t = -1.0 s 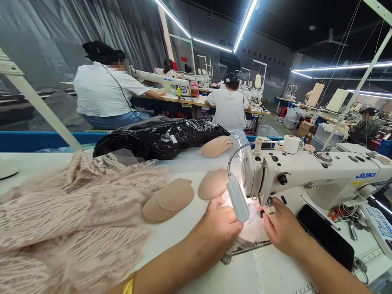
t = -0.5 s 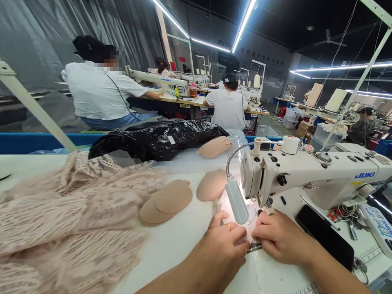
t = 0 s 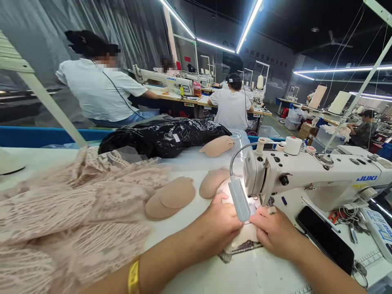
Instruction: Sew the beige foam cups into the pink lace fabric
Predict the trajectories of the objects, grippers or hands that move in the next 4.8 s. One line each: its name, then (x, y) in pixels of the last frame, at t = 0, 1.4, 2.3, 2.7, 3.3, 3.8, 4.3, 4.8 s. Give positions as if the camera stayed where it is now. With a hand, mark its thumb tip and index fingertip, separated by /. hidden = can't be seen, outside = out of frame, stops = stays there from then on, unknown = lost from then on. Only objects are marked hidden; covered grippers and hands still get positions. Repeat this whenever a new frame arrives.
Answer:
pink lace piece: (240, 219) outside (207, 291) outside (210, 234) (211, 220) (209, 225) (208, 225)
beige foam cup: hidden hidden hidden (208, 269) (214, 238) (231, 228) (231, 231) (233, 232)
right hand: (261, 227)/(250, 229) outside (227, 231)/(231, 241) (237, 234)/(233, 247) (242, 255)/(225, 261) (250, 234)/(237, 241) (254, 238)/(239, 242) (256, 235)/(244, 242)

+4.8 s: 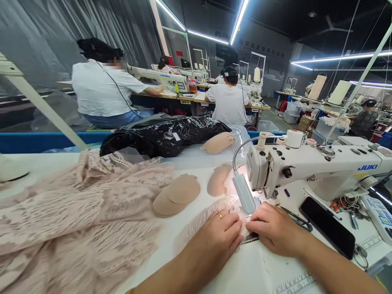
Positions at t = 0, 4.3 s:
pink lace piece: (214, 219) (256, 263)
beige foam cup: (239, 224) (251, 250)
left hand: (237, 230)/(240, 237) (230, 266)/(241, 260)
right hand: (260, 225)/(249, 232) (258, 217)/(255, 228)

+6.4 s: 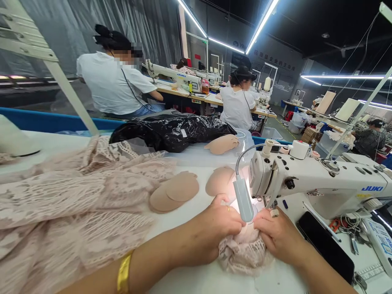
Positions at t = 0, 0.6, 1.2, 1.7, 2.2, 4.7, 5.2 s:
pink lace piece: (244, 247) (245, 234) (241, 225) (251, 227) (242, 223) (240, 218) (237, 201)
beige foam cup: hidden hidden hidden (233, 245) (232, 231) (244, 230) hidden
right hand: (265, 228)/(256, 236) (269, 218)/(259, 219) (256, 228)/(250, 237) (267, 234)/(264, 242) (257, 225)/(252, 227) (257, 231)/(251, 238) (258, 223)/(252, 226)

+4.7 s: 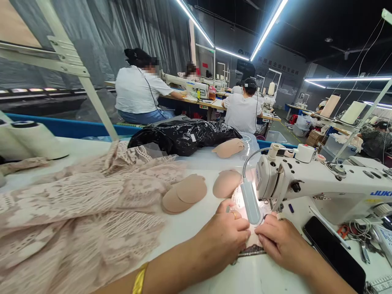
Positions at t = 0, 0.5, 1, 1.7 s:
pink lace piece: (246, 220) (243, 204) (244, 200) (237, 202)
left hand: (242, 235)/(238, 247) (241, 213)/(237, 222) unknown
right hand: (263, 234)/(257, 241) (264, 226)/(258, 229) stops

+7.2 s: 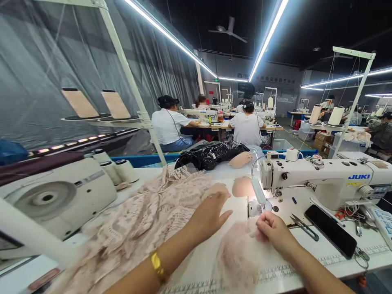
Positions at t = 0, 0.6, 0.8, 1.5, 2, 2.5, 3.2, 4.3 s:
pink lace piece: (239, 255) (242, 253) (240, 261) (227, 202) (228, 213) (231, 213) (232, 212) (238, 200)
beige foam cup: (217, 191) (227, 212) (238, 228) (240, 214) (254, 218) (257, 219) (259, 218) (252, 204)
left hand: (229, 212)/(231, 205) (223, 200)/(221, 203) (231, 222)/(227, 226) (228, 228)/(229, 235) (248, 223)/(247, 233) (252, 222)/(255, 230) (255, 219)/(262, 222) (252, 207)/(255, 213)
right hand: (254, 218)/(260, 227) (263, 208)/(258, 223) (257, 216)/(259, 225) (259, 223)/(252, 228) (268, 222)/(259, 226) (270, 224)/(263, 229) (273, 222)/(264, 223) (272, 217)/(265, 217)

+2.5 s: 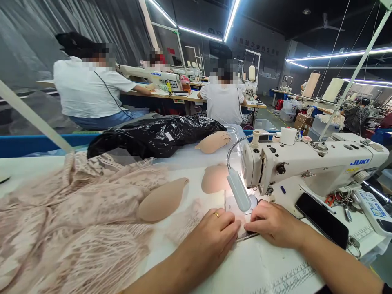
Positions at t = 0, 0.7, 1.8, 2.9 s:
pink lace piece: (199, 220) (201, 217) (210, 199) (190, 283)
beige foam cup: (239, 226) (242, 223) (231, 204) outside
left hand: (231, 228)/(236, 235) (235, 223)/(245, 224) (231, 206)/(236, 213) unknown
right hand: (255, 224)/(247, 232) (258, 220)/(247, 223) (258, 214)/(249, 216) (236, 282)/(248, 229)

